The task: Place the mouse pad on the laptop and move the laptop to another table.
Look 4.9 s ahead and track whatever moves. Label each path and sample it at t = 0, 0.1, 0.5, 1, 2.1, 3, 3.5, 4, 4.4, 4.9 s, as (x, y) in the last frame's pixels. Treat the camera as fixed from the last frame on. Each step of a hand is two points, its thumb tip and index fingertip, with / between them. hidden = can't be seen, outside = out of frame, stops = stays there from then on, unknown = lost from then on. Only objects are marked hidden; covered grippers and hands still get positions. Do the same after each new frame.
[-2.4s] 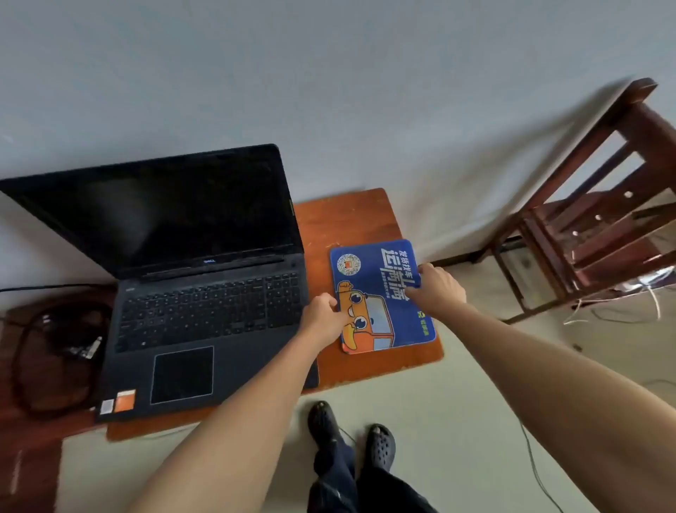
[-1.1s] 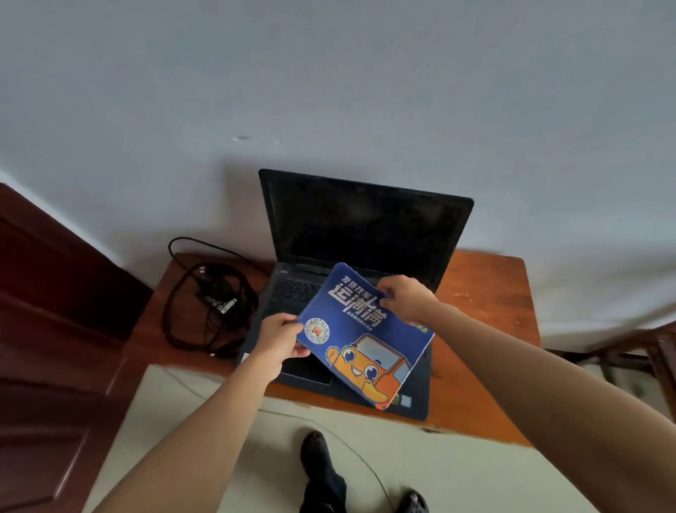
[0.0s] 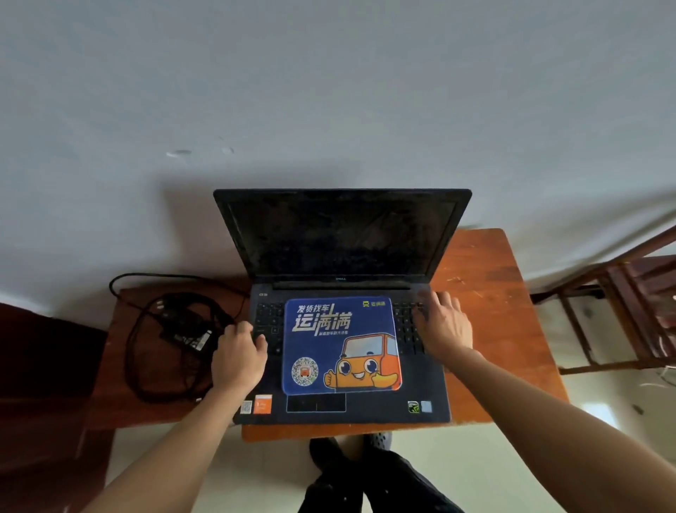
blue cartoon mouse pad: (341, 345) (341, 345) (343, 345) (341, 358) outside outside outside outside outside outside
black laptop: (341, 288) (339, 285) (341, 289) (343, 299) outside outside outside outside outside outside
left hand: (261, 335)/(251, 331) (259, 338)/(245, 330) (279, 319)/(254, 312) (280, 325)/(259, 315) outside/(630, 437) outside outside outside outside outside
right hand: (417, 309)/(425, 296) (420, 324)/(432, 307) (411, 319)/(431, 305) (414, 332)/(435, 325) outside outside outside outside outside outside

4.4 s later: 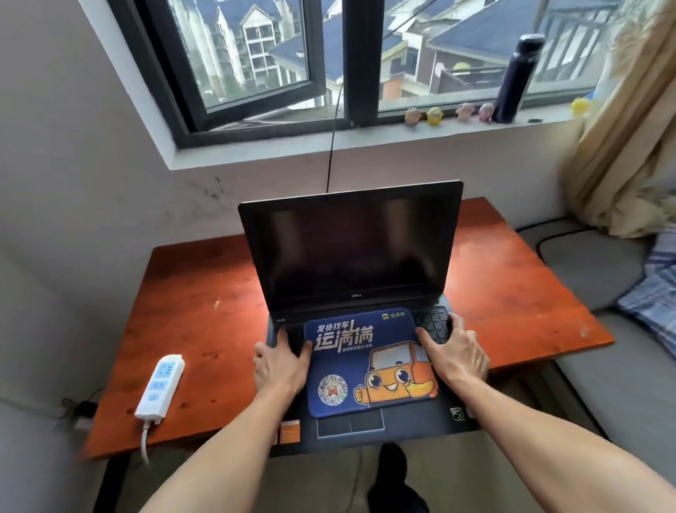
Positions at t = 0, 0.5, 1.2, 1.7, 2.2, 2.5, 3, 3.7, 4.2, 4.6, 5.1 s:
blue cartoon mouse pad: (370, 361) (333, 315) (300, 318) (300, 318) (290, 322) (296, 326) (402, 312) (425, 330) (431, 330) (437, 334) (437, 334)
black laptop: (357, 305) (321, 280) (298, 284) (296, 281) (296, 284) (296, 284) (296, 284) (296, 284) (296, 284) (296, 284) (301, 281)
left hand: (309, 340)/(285, 332) (285, 306)/(261, 303) (257, 308)/(238, 303) (251, 313)/(242, 305) (263, 306)/(251, 302) (269, 312)/(264, 311) (370, 303)/(374, 301) (401, 349)/(389, 312) (411, 353)/(400, 321) (336, 325)/(326, 317) (235, 354)/(224, 355)
right hand: (420, 327)/(451, 314) (369, 284)/(393, 274) (349, 290)/(371, 290) (348, 287)/(360, 291) (320, 314)/(330, 316) (328, 315)/(327, 308) (432, 297)/(430, 298) (461, 317)/(465, 313) (470, 315)/(473, 316) (407, 305)/(406, 300) (363, 298)/(370, 307)

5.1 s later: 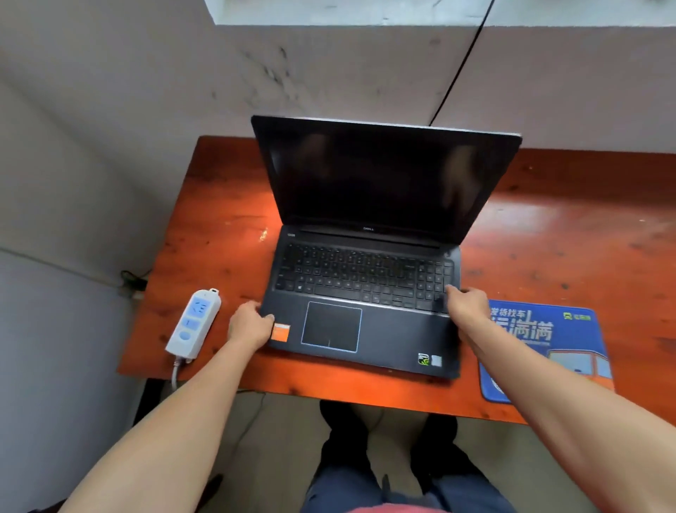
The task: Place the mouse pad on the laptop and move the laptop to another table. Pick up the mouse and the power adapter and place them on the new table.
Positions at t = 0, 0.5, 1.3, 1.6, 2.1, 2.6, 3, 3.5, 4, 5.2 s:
black laptop: (369, 239) (356, 244) (345, 234) (343, 236) (376, 259) (376, 259) hidden hidden hidden hidden
left hand: (270, 317)/(259, 310) (268, 333)/(254, 327) (301, 325)/(284, 294) (300, 326)/(284, 295) (247, 338)/(241, 328) outside unknown
right hand: (447, 287)/(452, 296) (435, 287)/(446, 293) (368, 132)/(370, 107) (364, 139)/(369, 108) (289, 250)/(281, 237) outside unknown

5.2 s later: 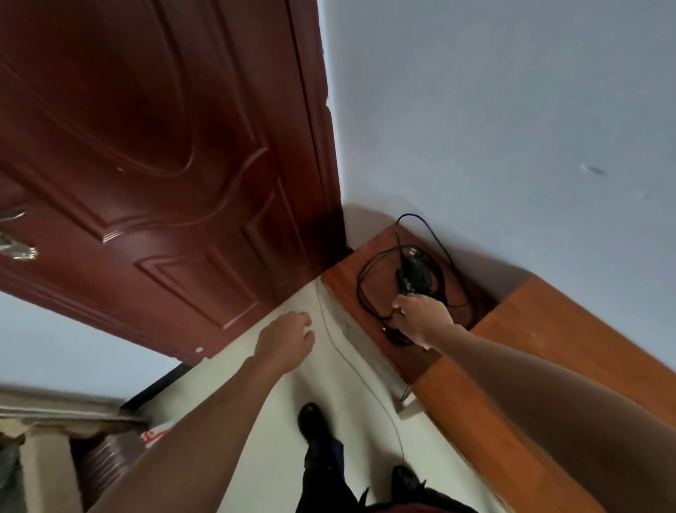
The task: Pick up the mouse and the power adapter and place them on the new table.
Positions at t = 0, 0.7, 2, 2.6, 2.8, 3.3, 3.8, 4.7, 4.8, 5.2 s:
black wired mouse: (415, 269) (413, 249) (370, 198) (377, 151) (363, 164) (357, 147) (349, 175) (362, 167) (357, 161) (342, 179)
left hand: (312, 327)/(309, 316) (333, 245)/(335, 244) (374, 204)/(379, 201) (374, 151)/(383, 155) (362, 169)/(377, 179) (376, 148)/(379, 147) (372, 175)/(371, 181) (383, 155)/(375, 154) (375, 143)/(361, 143) (384, 173)/(379, 179)
right hand: (394, 313)/(393, 303) (412, 269)/(428, 272) (381, 260)/(398, 259) (437, 231)/(424, 235) (452, 192)/(430, 199) (453, 228)/(450, 236) (429, 210)/(424, 222) (411, 246)/(412, 258) (425, 259)/(421, 267) (437, 198)/(426, 202)

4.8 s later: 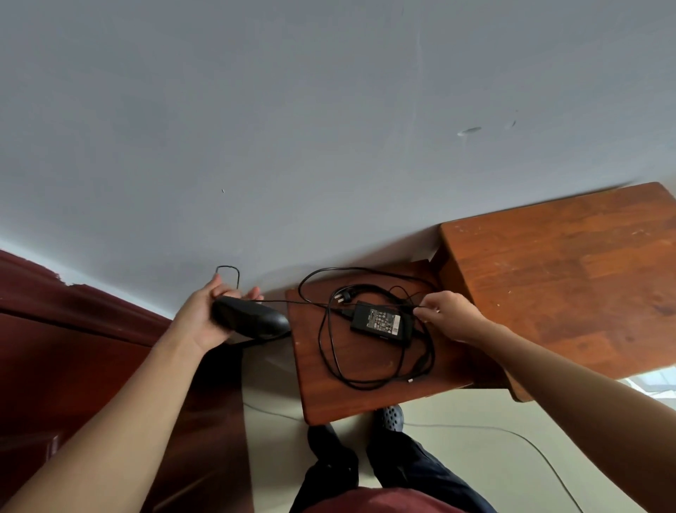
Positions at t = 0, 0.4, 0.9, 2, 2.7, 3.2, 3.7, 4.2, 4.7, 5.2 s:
black wired mouse: (251, 318) (273, 359) (332, 365) (351, 355) (291, 355) (312, 407) (319, 391) (296, 418) (250, 412) (534, 440)
black power adapter with cable: (380, 322) (380, 322) (380, 322) (380, 322) (380, 322) (379, 325) (374, 322) (368, 329) (395, 353) outside
left hand: (222, 272)/(219, 294) (284, 290)/(288, 302) (342, 303)/(355, 301) (405, 293)/(381, 312) (279, 315)/(302, 336) (289, 361)/(299, 384) (293, 349)/(300, 369) (266, 368)/(272, 387) (251, 329)/(250, 355) (589, 333)/(587, 375)
right hand: (414, 311)/(422, 321) (383, 262)/(378, 275) (397, 217)/(396, 220) (450, 258)/(446, 264) (391, 311)/(401, 297) (391, 303)/(394, 306) (379, 345)/(386, 308) (366, 348)/(387, 335) (395, 380)/(401, 385) outside

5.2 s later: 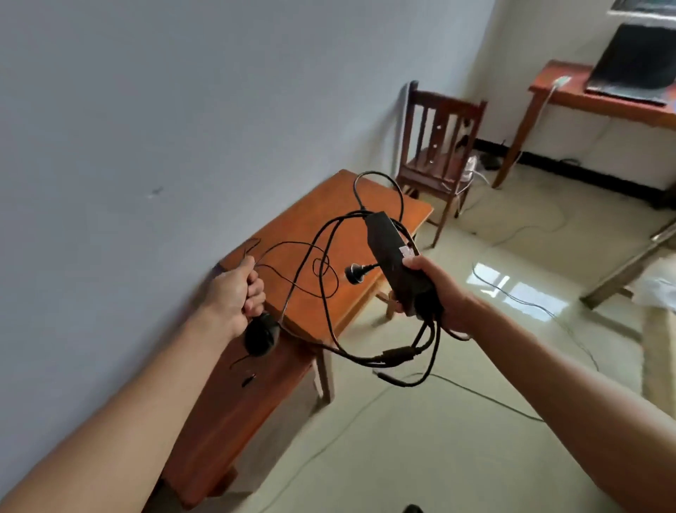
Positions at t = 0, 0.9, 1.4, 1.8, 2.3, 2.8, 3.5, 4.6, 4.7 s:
black wired mouse: (261, 334) (542, 170) (606, 131) (620, 102) (651, 55) outside outside outside outside
black power adapter with cable: (399, 264) outside outside outside outside outside outside outside outside
left hand: (252, 256)/(251, 277) (557, 133)/(559, 139) (616, 100)/(619, 103) (627, 75)/(631, 77) (663, 33)/(664, 34) outside outside outside outside
right hand: (402, 264)/(390, 284) (672, 168)/(650, 188) outside outside outside outside outside outside outside

